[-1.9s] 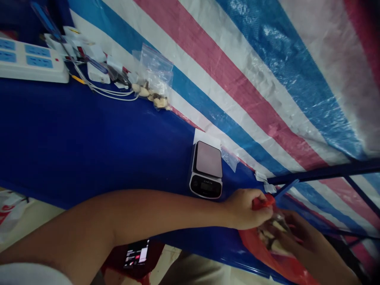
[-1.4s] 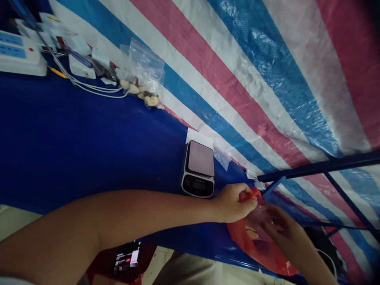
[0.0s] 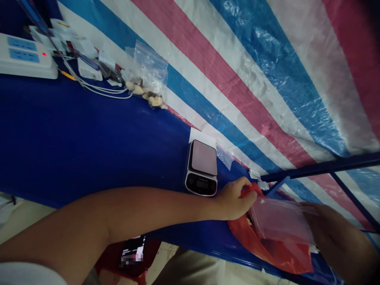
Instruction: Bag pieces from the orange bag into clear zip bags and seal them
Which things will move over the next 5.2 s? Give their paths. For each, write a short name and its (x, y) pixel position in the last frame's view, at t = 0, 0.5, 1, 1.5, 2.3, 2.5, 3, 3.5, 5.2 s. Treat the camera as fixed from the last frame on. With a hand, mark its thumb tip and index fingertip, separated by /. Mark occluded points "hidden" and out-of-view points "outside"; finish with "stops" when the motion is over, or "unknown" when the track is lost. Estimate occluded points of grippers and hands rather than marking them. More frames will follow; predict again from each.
orange plastic bag of pieces: (268, 236) (266, 225) (249, 218) (270, 224) stops
clear zip bag: (279, 220) (282, 221) (285, 222) (190, 180) (131, 175) (130, 172) (134, 176) (139, 178) (181, 232)
clear zip bag: hidden hidden (332, 245) (219, 188) (166, 136) stops
left hand: (256, 194)/(251, 195) (257, 186)/(252, 185) (260, 180)/(256, 172) (195, 170)/(188, 158) (130, 168)/(133, 161) (122, 177)/(134, 161) (115, 184)/(134, 161) (115, 188)/(133, 163) (142, 221)/(190, 194)

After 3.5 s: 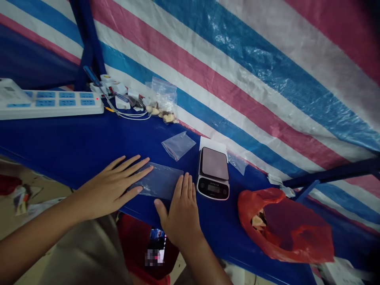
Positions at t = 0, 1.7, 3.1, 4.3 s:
clear zip bag: (158, 181) (184, 214) (240, 168) (240, 168)
clear zip bag: (237, 163) (237, 163) (237, 157) (155, 189)
left hand: (140, 189)/(153, 169) (160, 200)/(191, 184) (235, 147)/(236, 143) (148, 183)/(154, 176)
right hand: (156, 200)/(180, 176) (237, 241)/(235, 233) (236, 234)/(236, 228) (145, 211)/(164, 181)

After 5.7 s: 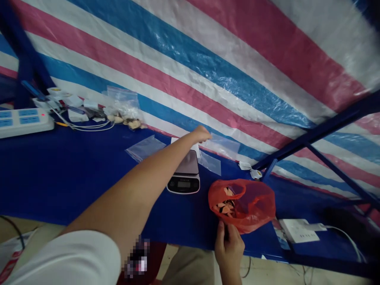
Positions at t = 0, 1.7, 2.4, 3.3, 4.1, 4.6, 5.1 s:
clear zip bag: (145, 148) (134, 176) (118, 187) (124, 186) (207, 144) (211, 161) (211, 161)
clear zip bag: (223, 146) (210, 162) (210, 162) (210, 162) (210, 162) hidden hidden
left hand: (210, 139)/(209, 139) (121, 186)/(125, 189) (103, 205)/(114, 182) (102, 184)/(96, 173) (197, 133)/(197, 127) (188, 143)/(186, 140) (120, 194)/(119, 178)
right hand: (222, 224)/(219, 224) (216, 227)/(214, 228) (108, 197)/(129, 172) (224, 218)/(217, 217) (225, 216)/(218, 223) stops

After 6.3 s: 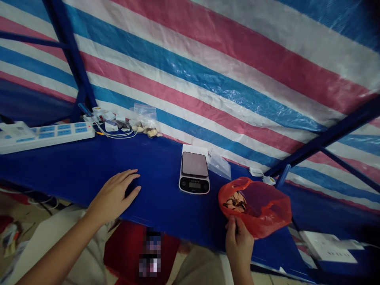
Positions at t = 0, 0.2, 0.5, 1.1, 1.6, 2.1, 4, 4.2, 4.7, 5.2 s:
orange plastic bag of pieces: (254, 206) (254, 205) (253, 205) (253, 205) (253, 202) (253, 203) (240, 195) (240, 195) (266, 215) (259, 211)
clear zip bag for pale pieces: (146, 120) (146, 120) (146, 120) (146, 120) (152, 123) (163, 121) hidden hidden (288, 210) (256, 197)
clear zip bag for pale and dark pieces: (137, 123) (137, 123) (137, 123) (137, 123) (137, 123) (137, 123) (171, 131) (195, 168) (219, 223) (212, 215)
left hand: (140, 188)/(140, 176) (140, 188)/(140, 176) (140, 188)/(140, 176) (139, 138)/(137, 133) (149, 117)/(147, 117) (167, 104)/(163, 106) (181, 117)/(171, 118) (221, 144)/(209, 147) (262, 198)/(253, 194) (243, 194)/(241, 184)

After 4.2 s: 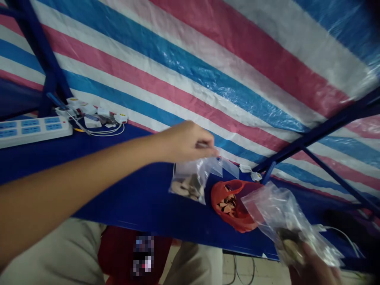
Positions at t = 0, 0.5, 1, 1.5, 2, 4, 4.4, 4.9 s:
orange plastic bag of pieces: (234, 204) (257, 220) (250, 213) (249, 213) (250, 215) (272, 241) (272, 241) (248, 213)
clear zip bag for pale pieces: hidden (274, 208) (247, 196) (249, 195) (260, 193) hidden hidden hidden
clear zip bag for pale and dark pieces: (191, 178) (215, 230) (207, 220) (201, 222) (196, 226) (241, 229) (293, 214) (300, 207)
left hand: (218, 153)/(205, 154) (254, 203)/(246, 199) (235, 197)/(233, 186) (229, 197)/(226, 191) (227, 198)/(224, 191) (296, 199)/(289, 198) (306, 175)/(296, 158) (238, 181)/(241, 171)

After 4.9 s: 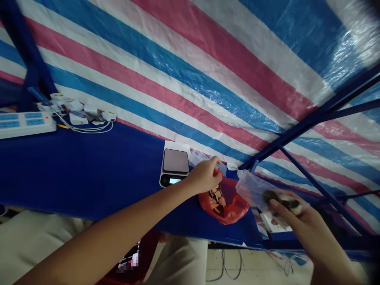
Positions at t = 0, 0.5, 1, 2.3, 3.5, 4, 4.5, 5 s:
clear zip bag for pale and dark pieces: (267, 195) (224, 184) (244, 179) (131, 178) (128, 175) (132, 156) (131, 143) (131, 143)
left hand: (219, 175)/(223, 166) (217, 170)/(217, 164) (219, 186)/(217, 163) (115, 192)/(123, 175) (107, 189)/(113, 169) (123, 163)/(121, 152) (153, 155)/(154, 146) (204, 157)/(200, 149)
right hand: (267, 201)/(267, 192) (232, 181)/(232, 184) (256, 173)/(255, 177) (114, 194)/(126, 172) (155, 191)/(153, 178) (195, 222)/(188, 224) (194, 214)/(188, 217) (194, 214)/(190, 221)

